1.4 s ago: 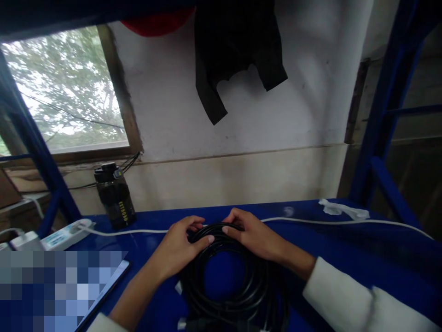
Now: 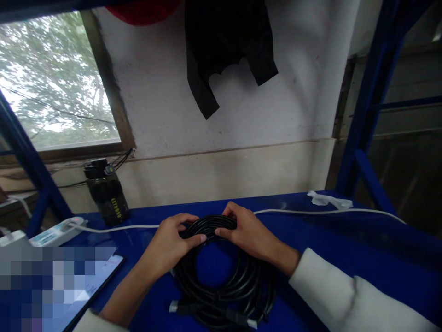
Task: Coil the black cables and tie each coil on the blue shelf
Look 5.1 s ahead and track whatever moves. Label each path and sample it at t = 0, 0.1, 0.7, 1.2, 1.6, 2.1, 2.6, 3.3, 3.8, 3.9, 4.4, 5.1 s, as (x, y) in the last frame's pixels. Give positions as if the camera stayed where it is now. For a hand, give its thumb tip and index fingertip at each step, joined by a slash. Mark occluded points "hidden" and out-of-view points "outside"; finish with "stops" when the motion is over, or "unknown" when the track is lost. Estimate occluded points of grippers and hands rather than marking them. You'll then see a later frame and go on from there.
left hand: (205, 234)/(205, 223) (208, 237)/(206, 221) (202, 245)/(211, 219) (209, 233)/(212, 222) (197, 212)/(198, 222) (189, 208)/(189, 219) (190, 212)/(190, 220) stops
right hand: (219, 231)/(224, 222) (219, 231)/(225, 222) (224, 233)/(226, 221) (220, 229)/(224, 223) (234, 203)/(236, 217) (246, 195)/(247, 210) (247, 195)/(249, 211) stops

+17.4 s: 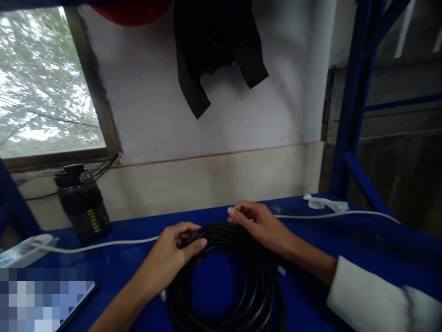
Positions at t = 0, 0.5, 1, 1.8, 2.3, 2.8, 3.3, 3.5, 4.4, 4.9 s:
bundle of coiled black cables: (224, 281) (223, 259) (222, 241) (297, 302) (365, 321) (374, 327) outside stops
single black cable coil: hidden hidden hidden hidden hidden hidden hidden hidden (399, 288) (400, 278)
right hand: (228, 208)/(231, 220) (286, 202)/(289, 208) (302, 223)/(306, 224) (260, 221)/(258, 228) (275, 222)/(271, 228) (285, 222)/(280, 228) (316, 235)/(303, 235) (319, 241)/(301, 236) (320, 227)/(308, 226) (326, 215)/(320, 221)

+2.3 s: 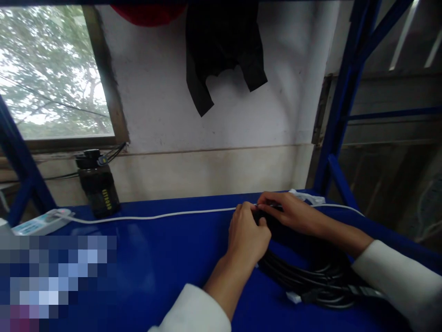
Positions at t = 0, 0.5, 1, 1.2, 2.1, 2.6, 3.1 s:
bundle of coiled black cables: (307, 263) (311, 266) (329, 270) stops
single black cable coil: hidden hidden hidden hidden (341, 252) (341, 244) (349, 219)
left hand: (263, 220)/(261, 212) (275, 216)/(272, 213) (277, 216)/(280, 219) (253, 210)/(257, 214) (219, 210)/(224, 215) (221, 213)/(226, 218) (221, 213)/(226, 218)
right hand: (260, 206)/(257, 211) (268, 207)/(265, 212) (291, 218)/(282, 218) (292, 221)/(280, 218) (294, 211)/(286, 210) (298, 201)/(296, 206) (302, 173)/(307, 184)

